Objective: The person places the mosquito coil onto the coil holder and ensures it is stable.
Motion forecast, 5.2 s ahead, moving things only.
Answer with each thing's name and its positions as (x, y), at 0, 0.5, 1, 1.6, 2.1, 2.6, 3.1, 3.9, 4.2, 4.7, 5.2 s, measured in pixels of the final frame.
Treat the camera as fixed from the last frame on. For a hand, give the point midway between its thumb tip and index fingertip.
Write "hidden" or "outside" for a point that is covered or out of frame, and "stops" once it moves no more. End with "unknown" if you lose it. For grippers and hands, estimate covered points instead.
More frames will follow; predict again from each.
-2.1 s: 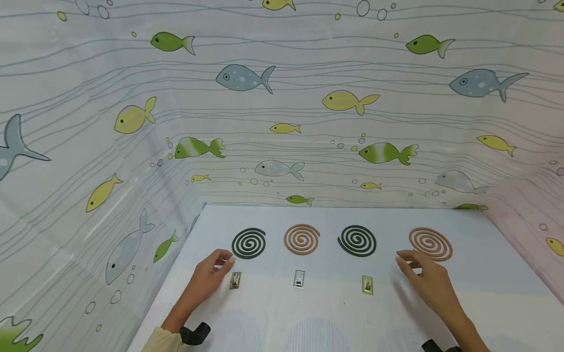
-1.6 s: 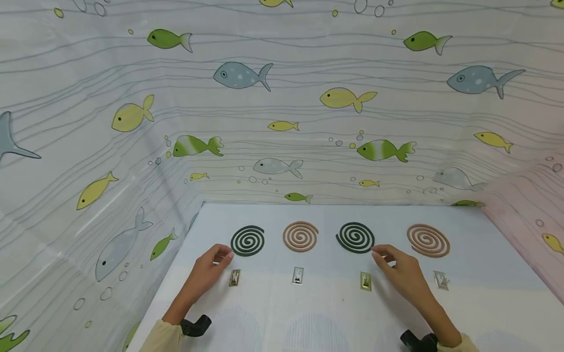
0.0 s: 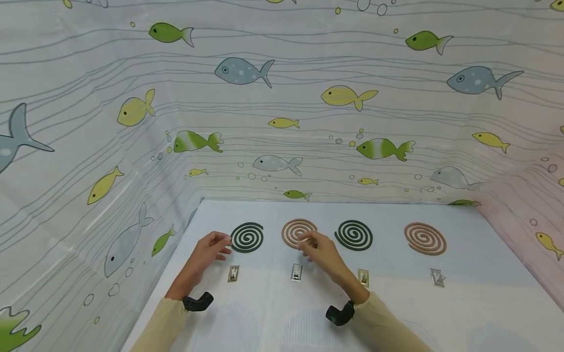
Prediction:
right hand: (293, 243) (277, 241) (268, 241) (262, 240) (255, 238) (254, 238) (253, 240) (250, 240) stops

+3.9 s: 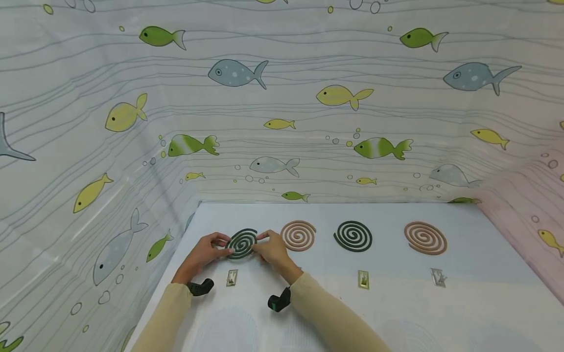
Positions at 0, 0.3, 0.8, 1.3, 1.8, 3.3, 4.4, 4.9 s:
dark green spiral mosquito coil: (242, 243) (242, 241) (241, 238) (242, 239) (241, 241) (236, 250) (234, 261) (232, 265)
left hand: (226, 246) (225, 243) (226, 243) (225, 243) (226, 244) (221, 255) (216, 264) (215, 269)
right hand: (248, 244) (248, 241) (248, 240) (246, 241) (246, 242) (240, 251) (236, 262) (235, 266)

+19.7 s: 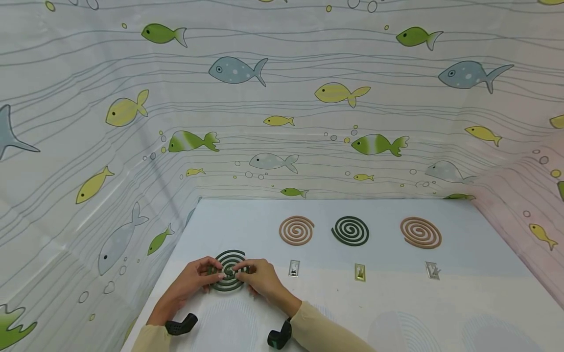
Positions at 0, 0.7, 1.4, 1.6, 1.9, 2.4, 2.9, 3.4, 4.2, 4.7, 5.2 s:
left hand: (216, 273) (213, 273) (206, 268) (206, 265) (207, 260) (213, 252) (227, 245) (240, 241) (253, 229) (261, 223) (270, 224)
right hand: (228, 275) (229, 272) (236, 265) (238, 261) (243, 258) (251, 253) (262, 247) (272, 241) (286, 232) (294, 228) (301, 228)

